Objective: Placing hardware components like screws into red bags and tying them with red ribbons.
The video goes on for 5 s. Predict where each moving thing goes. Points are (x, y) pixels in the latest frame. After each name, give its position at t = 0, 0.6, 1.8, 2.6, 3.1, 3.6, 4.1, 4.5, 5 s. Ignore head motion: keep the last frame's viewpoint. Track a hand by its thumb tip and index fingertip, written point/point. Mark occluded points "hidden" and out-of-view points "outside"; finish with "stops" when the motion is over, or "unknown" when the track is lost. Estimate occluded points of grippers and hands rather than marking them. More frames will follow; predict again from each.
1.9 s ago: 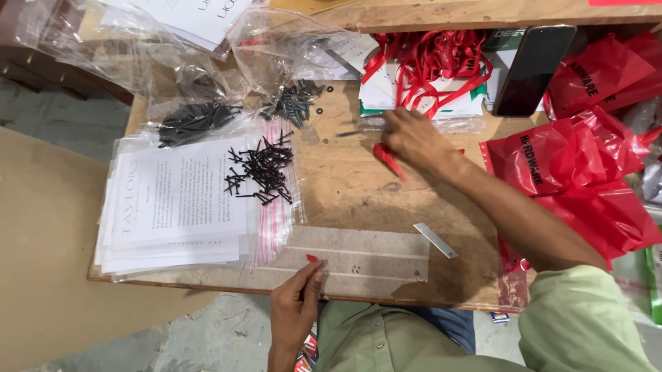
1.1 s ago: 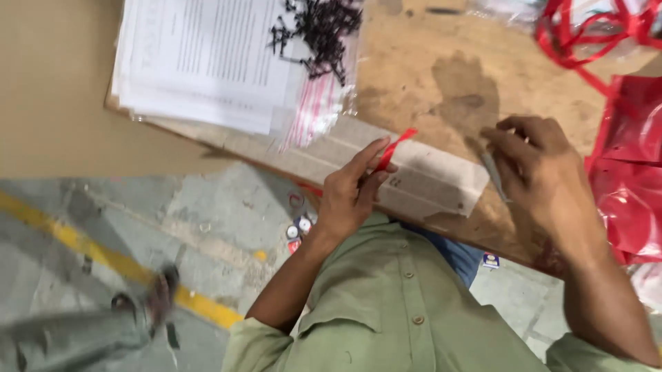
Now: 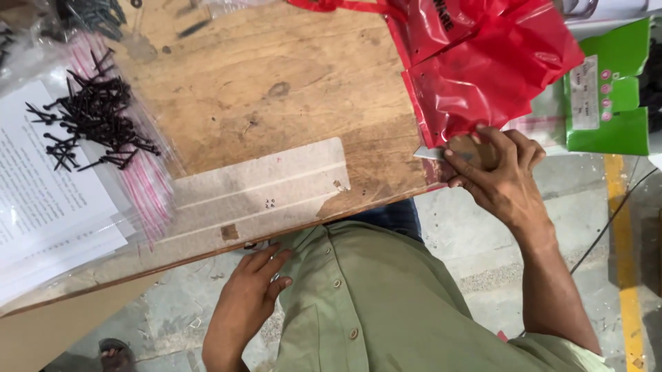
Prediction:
bunch of black screws: hidden hidden (268, 146) (298, 139) (305, 139) (308, 137) (309, 139) (310, 138) (301, 135)
left hand: (289, 282)/(289, 253) (300, 267)/(296, 237) (259, 184)/(239, 165) (260, 154)/(246, 134) (260, 165)/(244, 136) (271, 163)/(264, 150) (272, 162)/(254, 143) (269, 164)/(258, 147) (265, 165)/(253, 144)
right hand: (452, 185)/(444, 158) (348, 167)/(338, 151) (282, 151)/(271, 137) (308, 151)/(304, 128) (318, 143)/(311, 130) (320, 144)/(314, 132) (321, 144)/(315, 134) (326, 143)/(314, 118) (317, 136)/(300, 124)

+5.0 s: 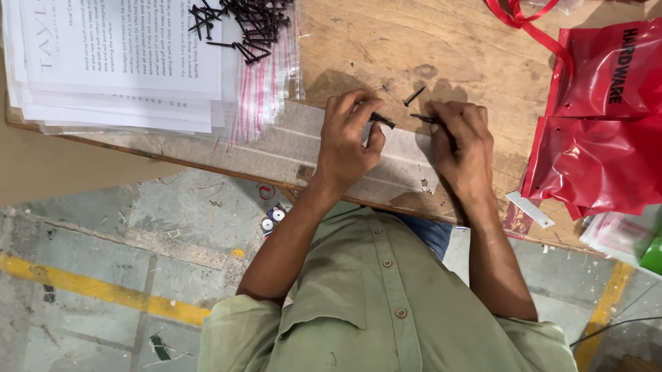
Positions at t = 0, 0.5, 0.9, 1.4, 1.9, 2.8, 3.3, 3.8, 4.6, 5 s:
bunch of black screws: (425, 119) (417, 94) (418, 97) (395, 123) (441, 106) (436, 106) stops
bunch of black screws: (382, 120) (386, 123) (394, 131) (389, 123) hidden hidden hidden hidden hidden hidden
bunch of black screws: hidden hidden hidden hidden hidden (264, 76) (269, 72) (327, 101) (344, 96) (347, 99)
left hand: (373, 127)/(380, 102) (376, 128)/(381, 112) (385, 134)/(397, 109) (375, 133)/(391, 106) (254, 71)/(243, 45) (278, 88)/(252, 45) (280, 88)/(262, 60) (326, 110)/(326, 88) (338, 110)/(338, 73) (339, 111)/(349, 89)
right hand: (439, 128)/(433, 109) (425, 105)/(420, 83) (428, 104)/(427, 91) (396, 146)/(401, 113) (448, 116)/(451, 106) (444, 118)/(447, 108) (444, 116)/(448, 106) (444, 111)/(449, 104) stops

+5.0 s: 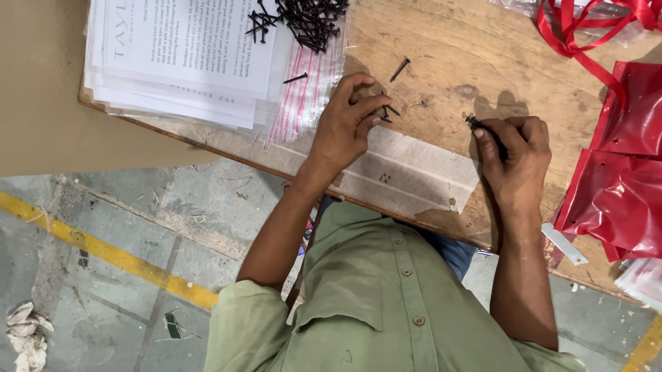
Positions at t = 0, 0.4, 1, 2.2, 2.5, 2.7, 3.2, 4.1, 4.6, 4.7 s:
bunch of black screws: (387, 111) (385, 113) (385, 113) (400, 85) (411, 82) (426, 91) (467, 124) hidden hidden hidden
left hand: (377, 121)/(389, 101) (377, 117)/(383, 100) (379, 118)/(380, 105) (404, 92)/(394, 56) (418, 88)/(402, 55) (420, 91)/(421, 73) (468, 124)/(476, 101) (302, 86)/(297, 81) (244, 46)/(238, 21) (264, 32)/(242, 17)

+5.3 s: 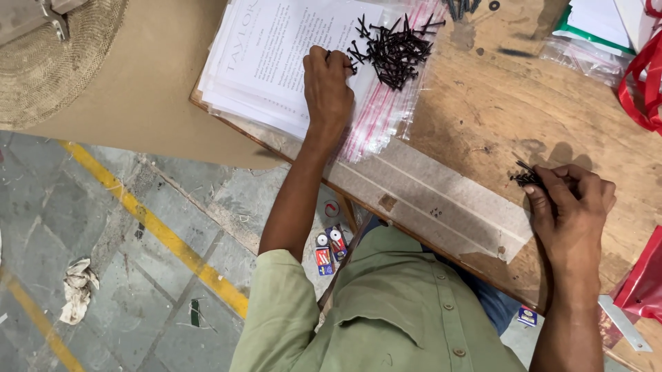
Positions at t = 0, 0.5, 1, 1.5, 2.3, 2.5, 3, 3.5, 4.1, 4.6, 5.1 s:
bunch of black screws: (526, 177) (527, 175) (531, 172) (527, 170) (531, 171) (535, 173) (519, 171) (536, 172) (541, 173) stops
bunch of black screws: (349, 67) (347, 60) (389, 97) (453, 143) (464, 152) (464, 151) (464, 151) (472, 147) (484, 153) (497, 150) (497, 150)
left hand: (339, 72)/(344, 65) (349, 63)/(341, 62) (393, 109)/(393, 114) (454, 147)/(457, 147) (470, 165)/(463, 146) (469, 169)/(460, 143) (371, 84)/(383, 77) (471, 154)/(474, 140) (477, 165)/(483, 138) (512, 200)/(509, 177) (501, 196)/(503, 186)
right hand: (529, 191)/(540, 175) (532, 192)/(541, 175) (528, 186)/(539, 170) (520, 186)/(535, 165) (521, 188)/(536, 167) (524, 191)/(540, 170) (519, 187)/(532, 172) (525, 188)/(544, 165) (531, 189)/(552, 164) (546, 202)/(559, 170) (544, 203)/(557, 170)

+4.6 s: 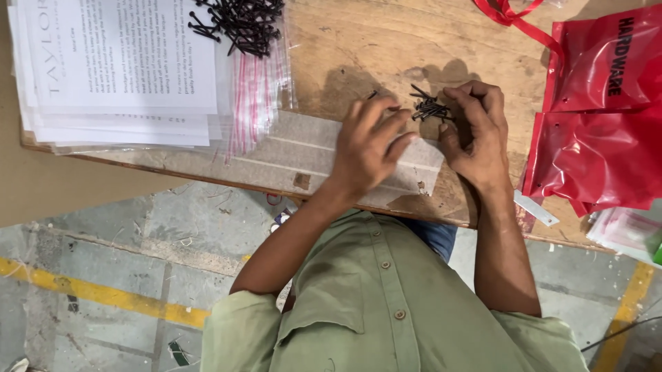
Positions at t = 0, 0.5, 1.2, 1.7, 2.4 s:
left hand: (418, 137)/(407, 115) (407, 138)/(405, 127) (380, 151)/(399, 140) (371, 128)/(367, 107) (373, 127)/(359, 101)
right hand: (449, 127)/(449, 91) (448, 128)/(447, 92) (442, 141)/(453, 119) (429, 164)/(418, 145) (422, 161)/(413, 144)

